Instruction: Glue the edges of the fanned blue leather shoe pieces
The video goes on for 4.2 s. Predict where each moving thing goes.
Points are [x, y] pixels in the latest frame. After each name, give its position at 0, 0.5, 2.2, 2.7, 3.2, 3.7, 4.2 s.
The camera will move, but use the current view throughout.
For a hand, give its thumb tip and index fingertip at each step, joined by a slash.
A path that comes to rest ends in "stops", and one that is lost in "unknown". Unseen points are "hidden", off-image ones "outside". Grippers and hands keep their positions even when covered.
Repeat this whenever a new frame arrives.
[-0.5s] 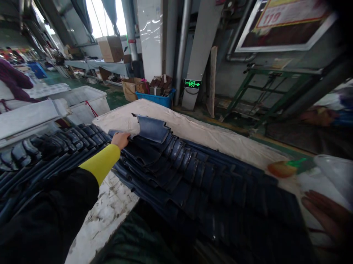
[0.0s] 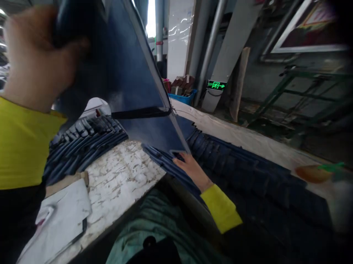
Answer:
blue leather shoe piece: [138, 92] [115, 177] [129, 179] [129, 179] hidden hidden hidden
blue leather shoe piece: hidden [171, 134] [179, 130] [151, 147] [107, 173] [115, 176] [122, 175]
right hand: [182, 159]/[186, 146] [122, 219]/[119, 208] [146, 210]/[146, 215] [154, 166]/[157, 158] [124, 196]/[121, 195] [131, 189]/[130, 189] [138, 189]/[128, 204]

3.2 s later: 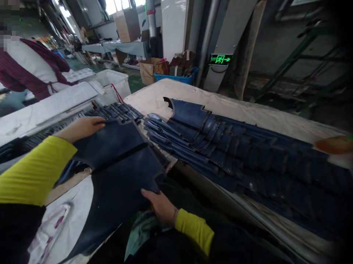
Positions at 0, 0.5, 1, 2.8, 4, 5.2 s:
blue leather shoe piece: [120, 169] [127, 169] [134, 167] hidden hidden hidden
blue leather shoe piece: [185, 120] [185, 120] [185, 120] [114, 177] [143, 173] [143, 173]
left hand: [103, 122]/[101, 120] [119, 138]/[119, 137] [129, 139]/[130, 134] [108, 135]/[107, 135] [174, 135]/[176, 133] unknown
right hand: [141, 188]/[137, 187] [145, 180]/[143, 179] [151, 178]/[145, 194] [130, 195]/[126, 197] [141, 197]/[141, 211] [177, 141]/[180, 127]

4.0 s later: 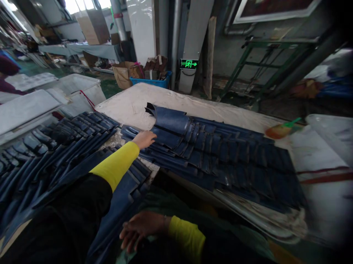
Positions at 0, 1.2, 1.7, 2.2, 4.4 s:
blue leather shoe piece: [167, 130] hidden [38, 240] [68, 211] hidden
blue leather shoe piece: hidden hidden [169, 133] [169, 133] [47, 212]
right hand: [120, 224]/[122, 240] [149, 155]/[153, 137] [93, 234]/[79, 248] [104, 219]/[91, 232] [74, 244]/[69, 237]

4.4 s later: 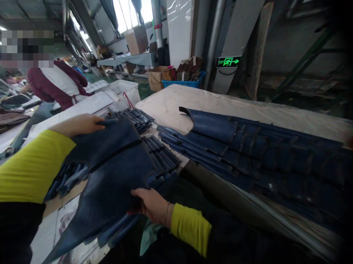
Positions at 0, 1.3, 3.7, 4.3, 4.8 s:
blue leather shoe piece: [113, 169] [129, 173] hidden hidden hidden
blue leather shoe piece: [211, 133] [211, 133] [105, 181] [113, 180] [119, 176]
left hand: [104, 132]/[106, 131] [121, 153]/[125, 143] unknown
right hand: [132, 190]/[127, 185] [131, 196]/[133, 190] [119, 196]/[111, 198] [123, 196]/[111, 207] [115, 200]/[119, 200]

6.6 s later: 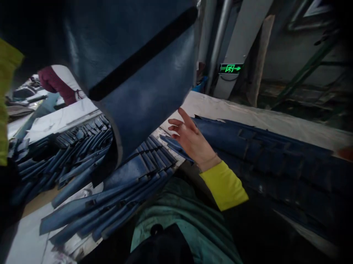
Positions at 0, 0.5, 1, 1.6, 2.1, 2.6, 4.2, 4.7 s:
blue leather shoe piece: hidden [75, 74] [92, 169] [102, 178] [106, 175] [109, 173] hidden hidden
blue leather shoe piece: [221, 139] [221, 139] [221, 139] [221, 139] [221, 139] [221, 139] [223, 63] [104, 74]
right hand: [177, 123]/[176, 109] [122, 111]/[122, 105] [100, 187]/[95, 188] [113, 183]/[99, 193] [116, 184]/[98, 202] [111, 191]/[117, 193] [217, 152]/[219, 146] [151, 133]/[150, 124]

